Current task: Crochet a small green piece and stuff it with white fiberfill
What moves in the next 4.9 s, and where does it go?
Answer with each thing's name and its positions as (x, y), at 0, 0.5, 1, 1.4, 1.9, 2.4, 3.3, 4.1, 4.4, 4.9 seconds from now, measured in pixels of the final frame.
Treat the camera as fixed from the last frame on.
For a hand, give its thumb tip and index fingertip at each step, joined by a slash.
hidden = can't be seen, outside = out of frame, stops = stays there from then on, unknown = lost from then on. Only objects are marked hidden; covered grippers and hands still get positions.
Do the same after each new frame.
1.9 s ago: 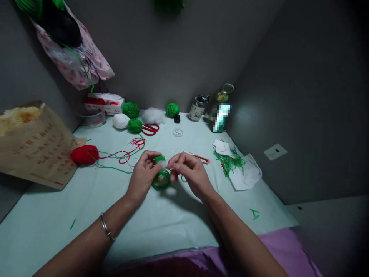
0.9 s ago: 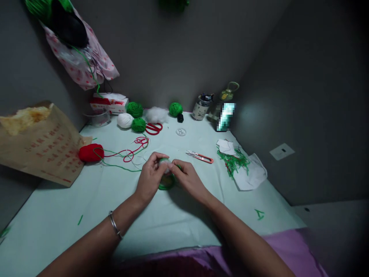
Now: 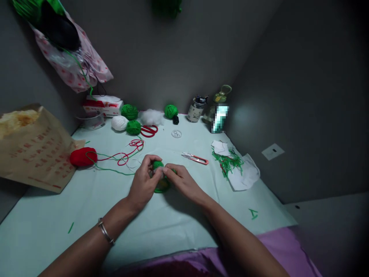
small green crocheted piece: (158, 165) (163, 164) (158, 165) (164, 163) (161, 167) (157, 166) (160, 166) (136, 155) (152, 157) (156, 158)
yellow crochet hook: hidden hidden hidden hidden hidden hidden hidden (153, 178) (170, 167) (170, 168)
small tuft of white fiberfill: (159, 172) (163, 172) (164, 170) (164, 169) hidden hidden hidden (129, 156) (151, 162) (156, 165)
left hand: (163, 167)/(160, 161) (165, 165)/(166, 161) (161, 165)/(159, 161) (166, 165)/(163, 161) (163, 165)/(160, 164) (164, 165)/(159, 162) (164, 163)/(162, 160) (137, 156)/(141, 149) (153, 157)/(154, 151) (159, 161)/(160, 153)
right hand: (163, 167)/(168, 180) (163, 166)/(171, 178) (159, 175)/(162, 181) (165, 165)/(172, 175) (162, 171)/(167, 180) (161, 175)/(163, 182) (161, 177)/(157, 179) (160, 178)/(159, 176) (168, 177)/(166, 177) (174, 169)/(172, 170)

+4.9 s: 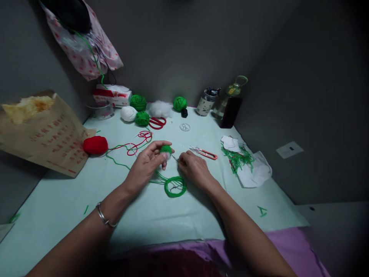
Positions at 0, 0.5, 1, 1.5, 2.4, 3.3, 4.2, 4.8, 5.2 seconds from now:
small green crocheted piece: (166, 150) (164, 149) (166, 150) (167, 151) (165, 151) (167, 153) (162, 148) (168, 154) (172, 156)
yellow crochet hook: (178, 161) (192, 172) (184, 163) (189, 174) (186, 184) (190, 170) (187, 154) (188, 156) (189, 158)
small tuft of white fiberfill: (166, 156) (164, 154) (166, 155) (167, 158) hidden hidden hidden (167, 156) (174, 160)
left hand: (169, 152)/(170, 145) (169, 152)/(169, 143) (170, 154)/(170, 144) (170, 155)/(170, 146) (167, 152)/(170, 146) (170, 154)/(169, 149) (163, 149)/(163, 144) (169, 153)/(166, 150) (175, 158)/(170, 153)
right hand: (182, 162)/(179, 163) (179, 160)/(173, 162) (178, 157)/(169, 163) (175, 161)/(167, 171) (169, 175)/(163, 187) (178, 161)/(174, 167) (182, 157)/(180, 154) (186, 150)/(186, 155) (174, 158)/(179, 168)

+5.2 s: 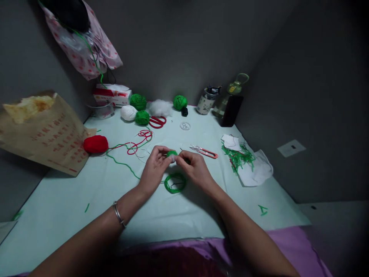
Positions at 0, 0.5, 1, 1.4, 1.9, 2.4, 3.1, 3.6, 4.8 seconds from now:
small green crocheted piece: (172, 155) (169, 157) (174, 154) (170, 156) (169, 155) (167, 154) (158, 145) (169, 154) (168, 160)
left hand: (175, 156)/(170, 151) (173, 158)/(167, 156) (175, 157)/(171, 154) (172, 157)/(168, 153) (173, 155)/(169, 153) (171, 155)/(169, 150) (161, 145)/(158, 141) (171, 156)/(169, 148) (170, 163)/(169, 159)
right hand: (174, 157)/(180, 167) (173, 164)/(172, 171) (175, 156)/(182, 167) (172, 163)/(173, 172) (174, 159)/(178, 169) (168, 167)/(166, 172) (186, 153)/(183, 151) (173, 162)/(170, 154) (173, 166)/(174, 171)

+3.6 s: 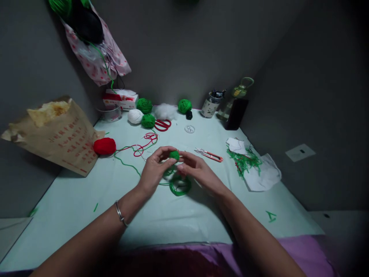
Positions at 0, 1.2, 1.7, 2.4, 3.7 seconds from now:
large clump of white fiberfill: (165, 112) (165, 112) (165, 112) (163, 100) (159, 103)
left hand: (176, 158)/(174, 151) (175, 165)/(175, 161) (178, 171)/(183, 156) (157, 105)/(157, 102) (152, 112)/(155, 122)
right hand: (179, 165)/(175, 157) (178, 168)/(179, 174) (189, 166)/(185, 164) (163, 105)/(164, 101) (180, 155)/(173, 148)

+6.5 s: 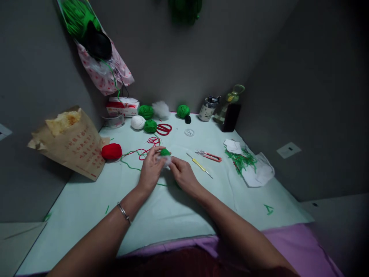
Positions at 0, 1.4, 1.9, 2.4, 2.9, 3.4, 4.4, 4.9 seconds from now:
small green crocheted piece: (165, 153) (163, 153) (165, 155) (169, 157) (165, 156) (170, 157) (174, 155) (170, 155)
left hand: (170, 156)/(164, 149) (166, 155)/(162, 150) (168, 157)/(162, 154) (174, 160)/(173, 153) (168, 157)/(163, 154) (172, 162)/(171, 155) (171, 161)/(171, 154) (166, 156)/(162, 155)
right hand: (167, 163)/(166, 168) (170, 162)/(175, 170) (170, 164)/(173, 166) (173, 158)/(177, 167) (168, 164)/(172, 169) (171, 161)/(168, 151) (173, 161)/(172, 153) (170, 158)/(170, 152)

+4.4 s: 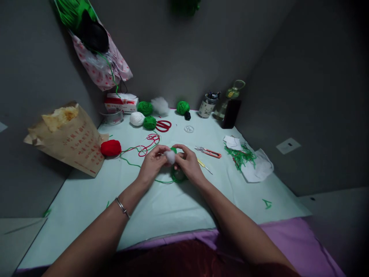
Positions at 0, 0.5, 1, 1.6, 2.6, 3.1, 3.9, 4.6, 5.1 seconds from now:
small green crocheted piece: (174, 151) (170, 151) (176, 149) (172, 152) (171, 149) (166, 153) (170, 153) (173, 150) (166, 153)
small tuft of white fiberfill: (170, 157) (163, 155) (171, 156) (165, 151) (167, 156) (161, 157) (167, 159) (173, 158) (171, 159)
left hand: (171, 157)/(170, 150) (165, 152)/(162, 151) (170, 158)/(172, 154) (165, 151)/(164, 145) (169, 156)/(167, 154) (167, 157)/(164, 150) (173, 157)/(166, 152) (171, 153)/(170, 152) (170, 155)/(163, 153)
right hand: (173, 157)/(172, 150) (170, 154)/(169, 148) (175, 153)/(175, 148) (170, 155)/(170, 149) (171, 155)/(171, 148) (166, 160)/(164, 151) (170, 162)/(169, 153) (172, 154)/(173, 151) (171, 158)/(167, 153)

